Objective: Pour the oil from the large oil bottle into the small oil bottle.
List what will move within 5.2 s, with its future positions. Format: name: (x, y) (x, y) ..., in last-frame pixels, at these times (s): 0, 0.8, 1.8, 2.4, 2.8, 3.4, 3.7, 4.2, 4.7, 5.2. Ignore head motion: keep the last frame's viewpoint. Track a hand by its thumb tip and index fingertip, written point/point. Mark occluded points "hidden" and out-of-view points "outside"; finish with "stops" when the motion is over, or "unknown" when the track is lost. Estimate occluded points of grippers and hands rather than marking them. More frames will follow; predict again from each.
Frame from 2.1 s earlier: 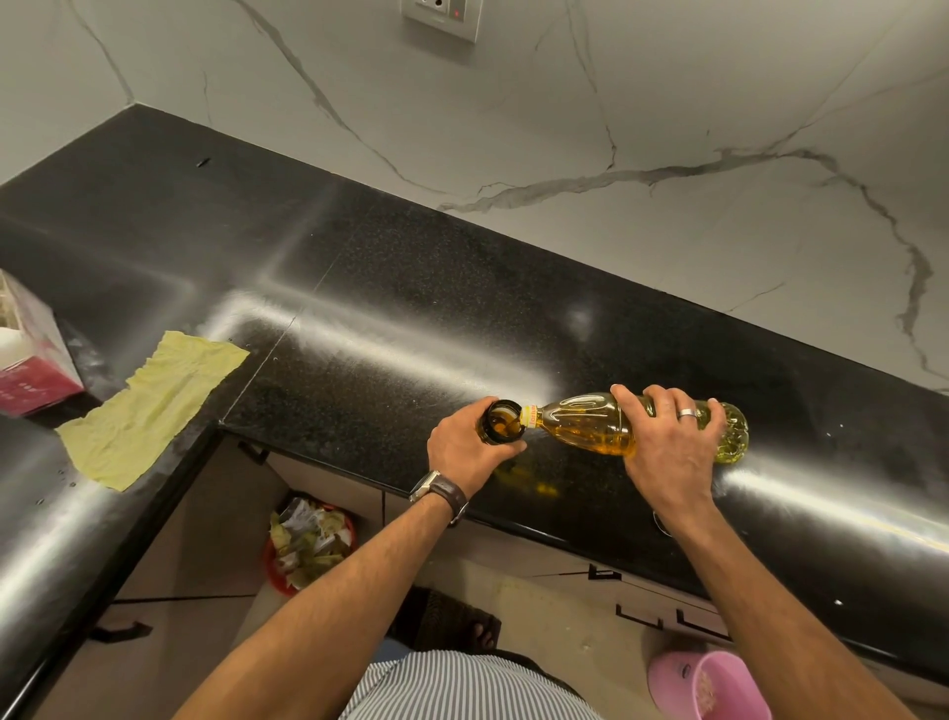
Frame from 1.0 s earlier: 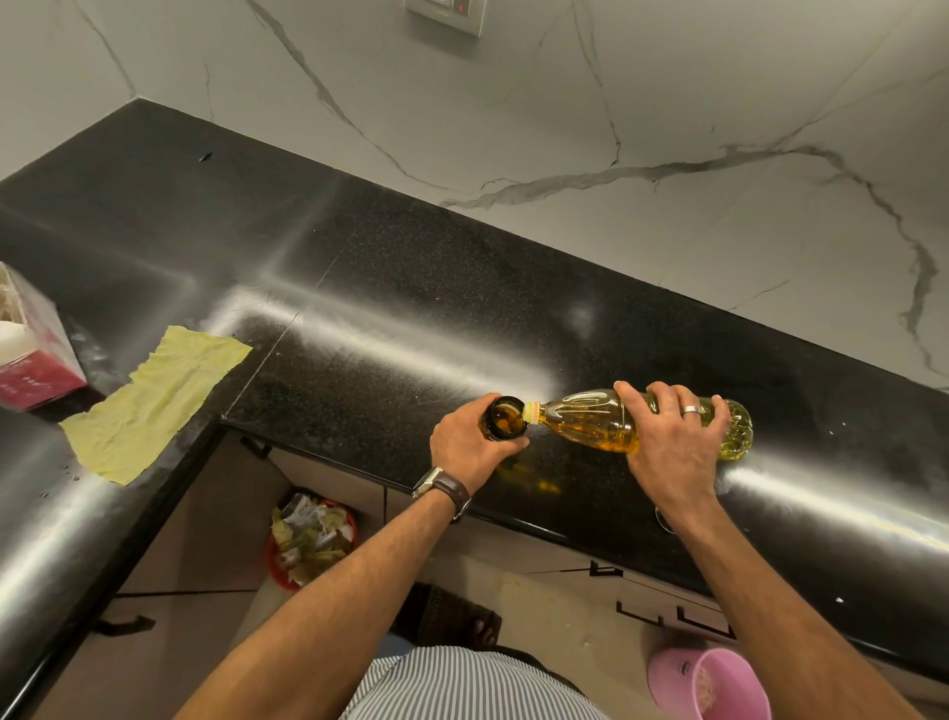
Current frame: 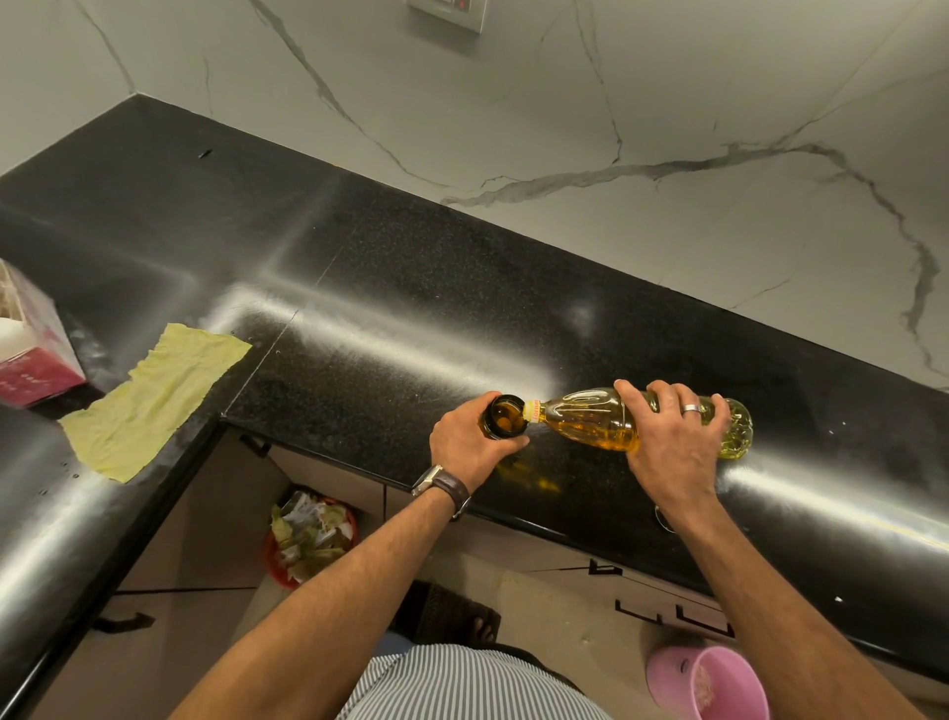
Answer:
right hand: (635, 445)/(630, 382) (634, 445)/(630, 383) (634, 448)/(630, 386) (632, 455)/(629, 390) (630, 455)/(629, 391) (626, 459)/(627, 396) (629, 460)/(629, 395) (629, 456)/(630, 392) (632, 452)/(631, 389) (619, 463)/(630, 395)

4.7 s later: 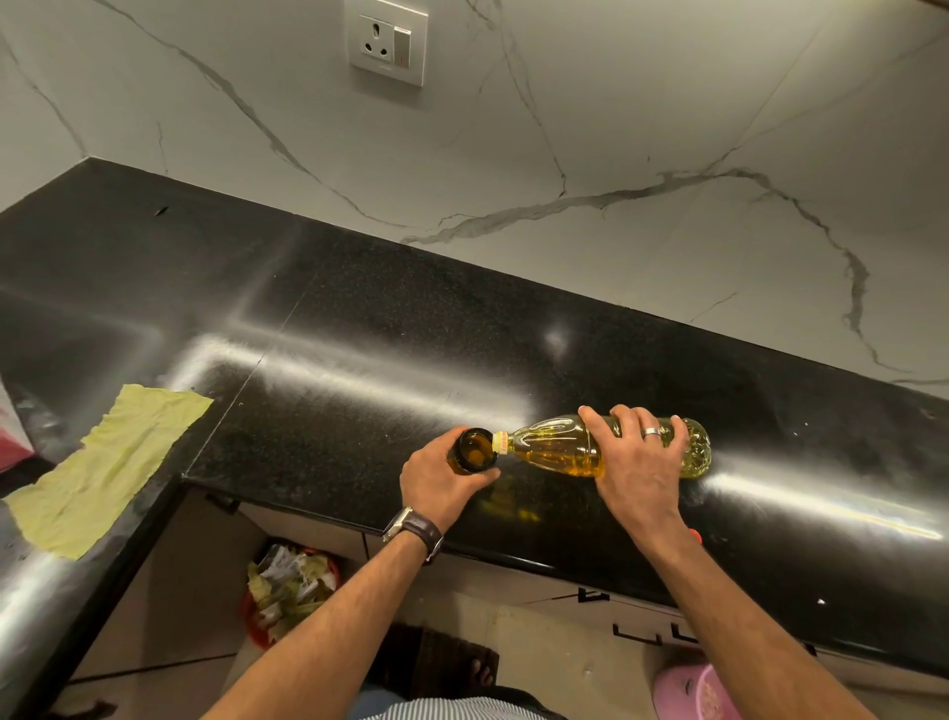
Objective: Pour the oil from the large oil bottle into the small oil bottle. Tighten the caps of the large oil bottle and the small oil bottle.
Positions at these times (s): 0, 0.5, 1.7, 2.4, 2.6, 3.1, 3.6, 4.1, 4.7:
large clear plastic oil bottle: (596, 445) (594, 451) (641, 443) (647, 456) (648, 457) (651, 458) (652, 454) stops
small glass oil bottle: (473, 451) (473, 453) (478, 451) (477, 452) (475, 454) (492, 459) stops
red bottle cap: (695, 536) (695, 536) (695, 536) (695, 536) (695, 536) (695, 536) (695, 537) (694, 537) (708, 467)
left hand: (498, 468)/(473, 430) (499, 469)/(475, 430) (496, 478)/(480, 433) (494, 480)/(471, 432) (496, 481)/(464, 428) (606, 459)/(559, 402) (673, 468)/(632, 407) (676, 465)/(636, 406) (679, 465)/(646, 403)
right hand: (602, 474)/(594, 412) (591, 487)/(594, 418) (580, 463)/(638, 425) (590, 500)/(637, 450) (603, 517)/(647, 458) (695, 538)/(707, 505) (642, 538)/(648, 509) (694, 530)/(696, 514) (705, 479)/(705, 452)

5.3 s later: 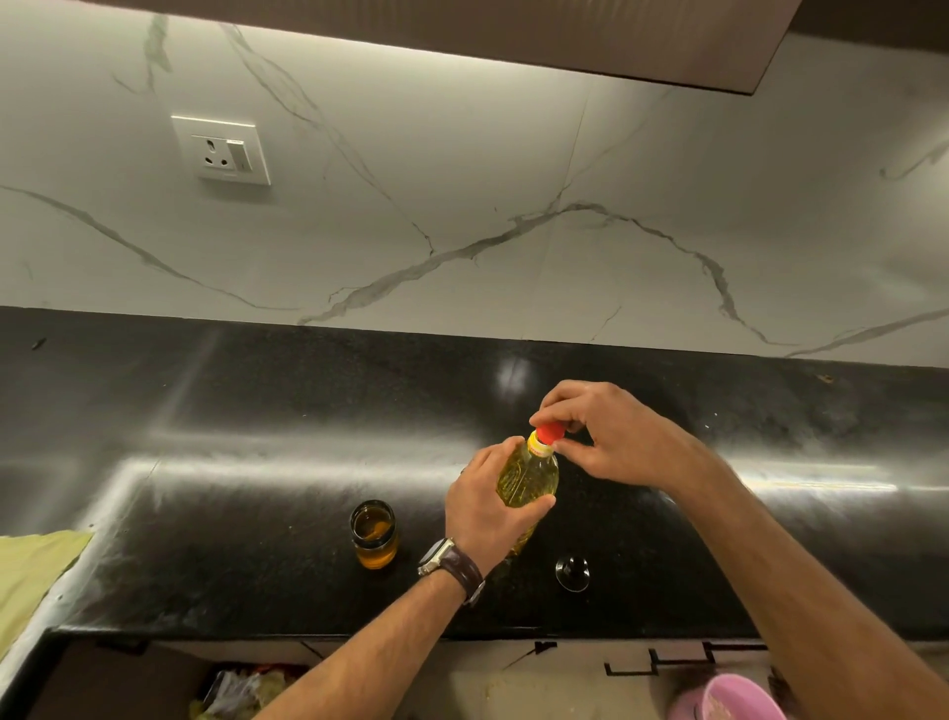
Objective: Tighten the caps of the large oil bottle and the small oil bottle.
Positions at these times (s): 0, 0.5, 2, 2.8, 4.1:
black bottle cap: (572, 573) (572, 573) (572, 573) (572, 573) (560, 588)
left hand: (556, 494)/(519, 439) (556, 494)/(522, 437) (547, 495)/(516, 452) (537, 515)/(491, 448) (400, 544)/(367, 505)
right hand: (547, 444)/(527, 419) (534, 446)/(537, 423) (516, 432)/(555, 430) (517, 434)/(561, 446) (540, 591)/(553, 579)

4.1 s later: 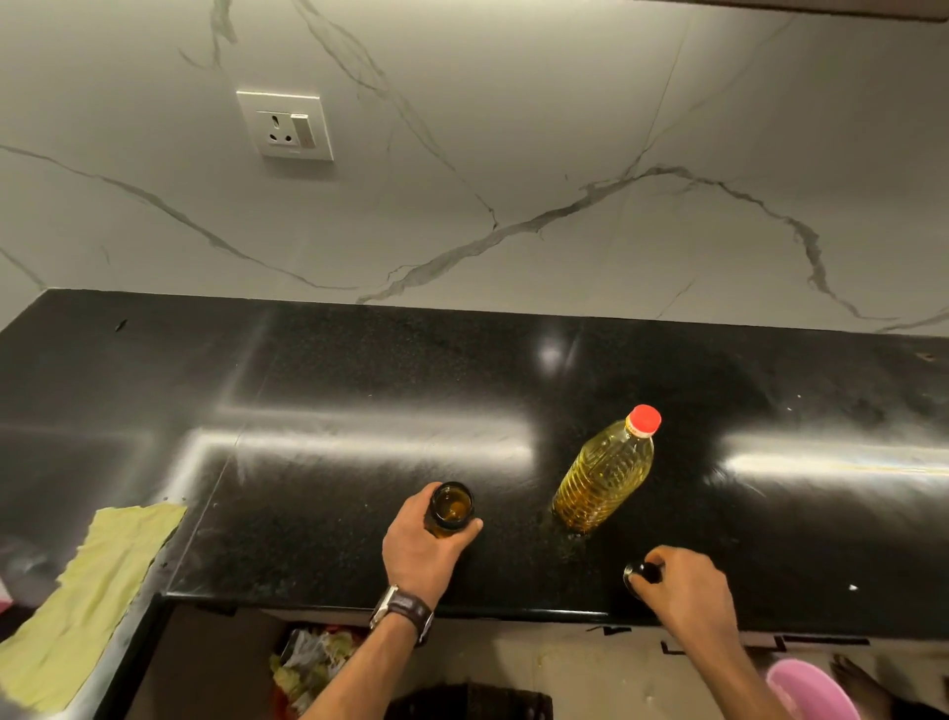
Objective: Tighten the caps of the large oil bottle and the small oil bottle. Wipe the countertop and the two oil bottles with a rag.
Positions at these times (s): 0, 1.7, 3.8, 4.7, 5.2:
black bottle cap: (642, 576) (452, 502) stops
yellow rag: (89, 598) (89, 598) hidden (506, 527) (513, 556)
left hand: (479, 527)/(443, 487) (445, 538)/(413, 482) unknown
right hand: (622, 579)/(634, 567) (443, 507)/(451, 481) unknown

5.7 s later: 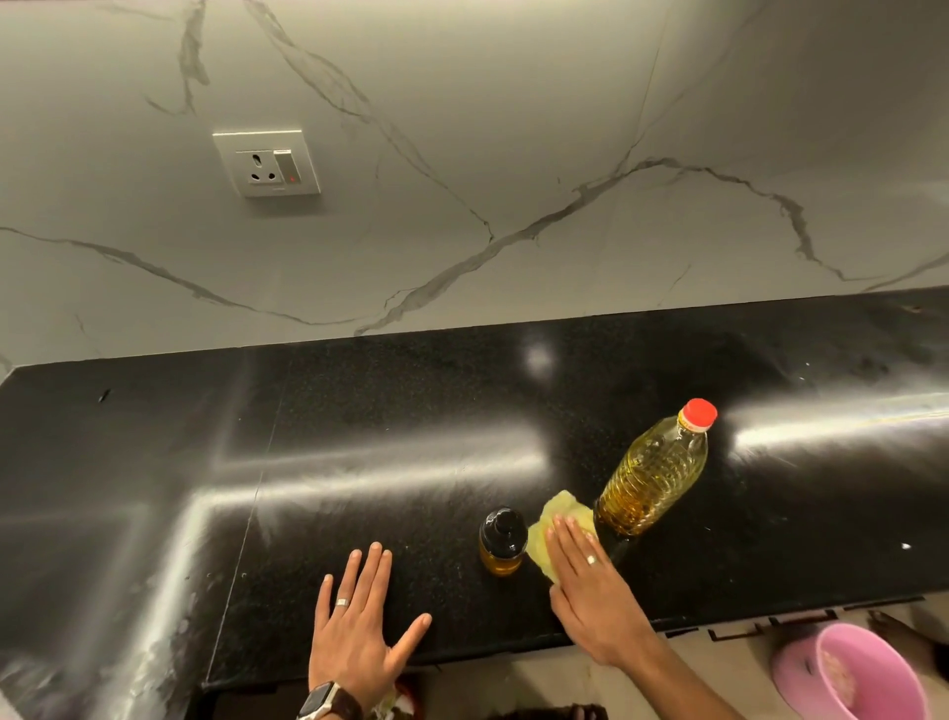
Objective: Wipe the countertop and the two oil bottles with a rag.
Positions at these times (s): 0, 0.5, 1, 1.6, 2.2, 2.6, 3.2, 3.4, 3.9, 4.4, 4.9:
small glass oil bottle: (501, 545) (501, 545) (501, 545) (501, 545) (496, 538) (474, 538) (452, 514) (442, 520) (440, 510) (451, 512) (447, 522)
black bottle cap: (503, 531) (503, 531) (503, 531) (503, 531) (499, 528) (476, 528) (450, 506) (441, 510) (440, 501) (448, 503) (443, 514)
yellow rag: (560, 533) (558, 515) (566, 553) (572, 571) (548, 532) (546, 501) (528, 566) (518, 480) (420, 635) (508, 519) (512, 476)
left hand: (423, 616)/(386, 561) (423, 616)/(386, 558) (421, 617)/(385, 559) (444, 608)/(391, 547) (534, 554)/(505, 511) (510, 554)/(484, 511) (487, 531)/(458, 490) (477, 536)/(447, 494) (475, 527)/(445, 486) (486, 529)/(458, 488) (479, 539)/(449, 498)
right hand: (554, 589)/(556, 532) (549, 554)/(555, 498) (572, 605)/(564, 539) (578, 658)/(572, 584) (546, 597)/(541, 532) (538, 542)/(543, 489) (532, 620)/(531, 551) (500, 522)/(518, 471) (447, 686)/(430, 611) (491, 580)/(509, 518) (494, 513)/(507, 463)

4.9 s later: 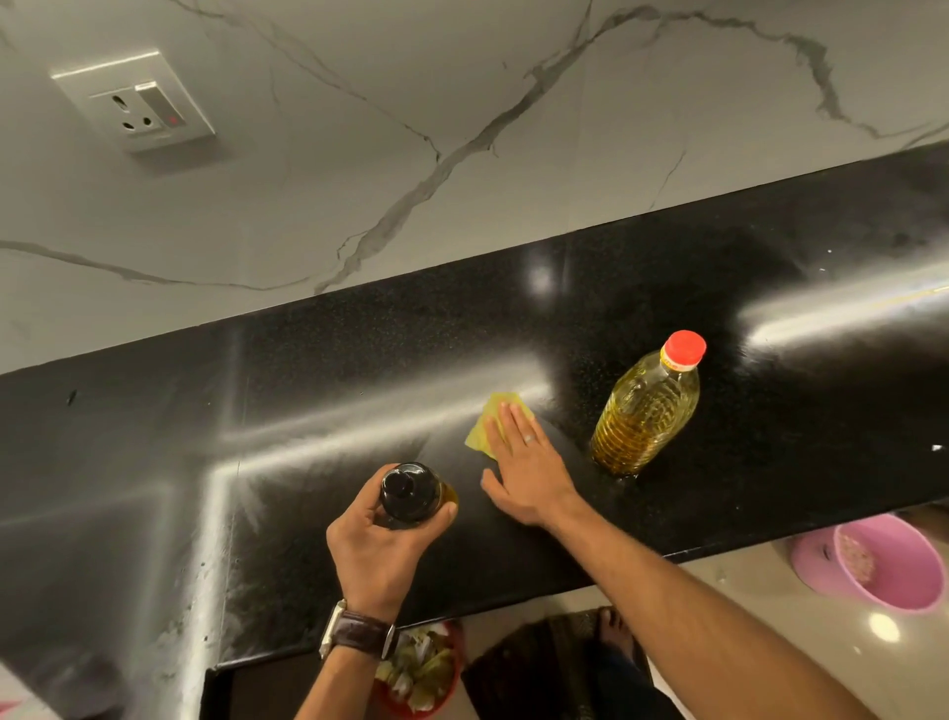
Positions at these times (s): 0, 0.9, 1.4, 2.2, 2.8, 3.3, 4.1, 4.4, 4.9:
large clear plastic oil bottle: (647, 410) (647, 410) (647, 410) (643, 404) (603, 359) (591, 343) (597, 359) (622, 381) (630, 384)
small glass oil bottle: (417, 497) (477, 490) (480, 496) (496, 489) stops
red bottle cap: (684, 349) (684, 349) (684, 349) (668, 349) (603, 288) (581, 274) (591, 305) (620, 328) (638, 332)
black bottle cap: (409, 491) (474, 485) (477, 490) stops
yellow rag: (500, 425) (613, 526) (682, 515) (711, 487) (606, 483) (620, 389) (610, 443) (649, 510) (786, 482)
left hand: (453, 512)/(416, 473) (511, 512)/(479, 467) (522, 521)/(459, 455) (692, 426)/(626, 375) (646, 368)/(595, 330) (635, 354)/(583, 317) (640, 377)/(585, 341) (662, 398)/(600, 355) (684, 426)/(589, 355)
right hand: (479, 470)/(490, 415) (590, 608)/(605, 533) (656, 585)/(678, 516) (684, 536)/(704, 471) (607, 566)/(602, 496) (586, 444)/(606, 392) (593, 505)/(599, 446) (655, 580)/(646, 506) (733, 530)/(773, 487)

